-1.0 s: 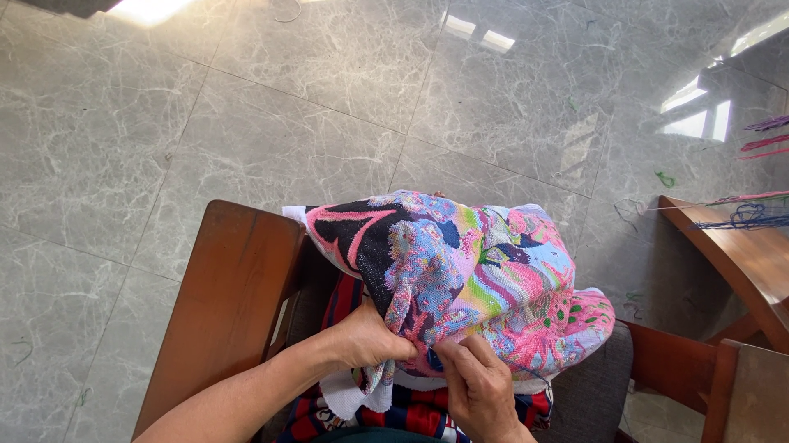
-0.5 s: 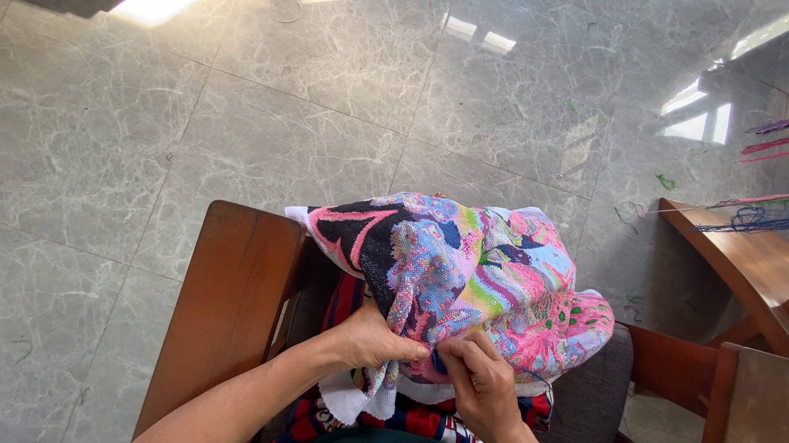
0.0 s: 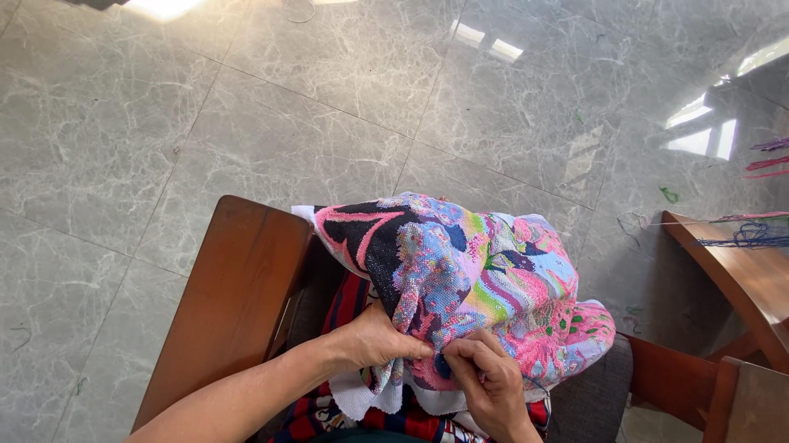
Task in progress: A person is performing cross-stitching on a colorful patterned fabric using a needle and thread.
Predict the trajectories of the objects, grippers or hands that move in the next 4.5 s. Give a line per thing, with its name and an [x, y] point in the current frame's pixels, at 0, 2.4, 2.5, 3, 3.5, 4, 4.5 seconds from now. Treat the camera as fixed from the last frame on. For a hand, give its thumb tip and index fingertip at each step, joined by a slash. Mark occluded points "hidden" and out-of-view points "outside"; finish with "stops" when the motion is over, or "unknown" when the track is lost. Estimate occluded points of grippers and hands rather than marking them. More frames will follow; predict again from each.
sewing needle with thread: [444, 351] [485, 363] [445, 355] [438, 354] stops
left hand: [436, 351]/[444, 319] [421, 359]/[421, 305] [424, 358]/[421, 302] [423, 355]/[425, 306] [426, 356]/[430, 319] [431, 350]/[439, 318] [430, 355]/[441, 320]
right hand: [449, 355]/[447, 355] [506, 377]/[505, 362] [454, 374]/[451, 359] [443, 364]/[442, 352] stops

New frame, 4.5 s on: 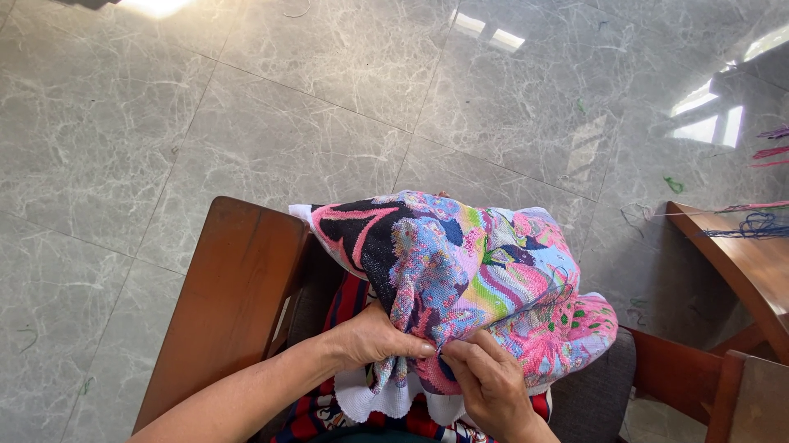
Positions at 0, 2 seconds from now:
colorful patterned cross-stitch fabric: [461, 288] [459, 304]
sewing needle with thread: [443, 351] [558, 405]
right hand: [447, 356]/[445, 350] [519, 397]/[514, 386]

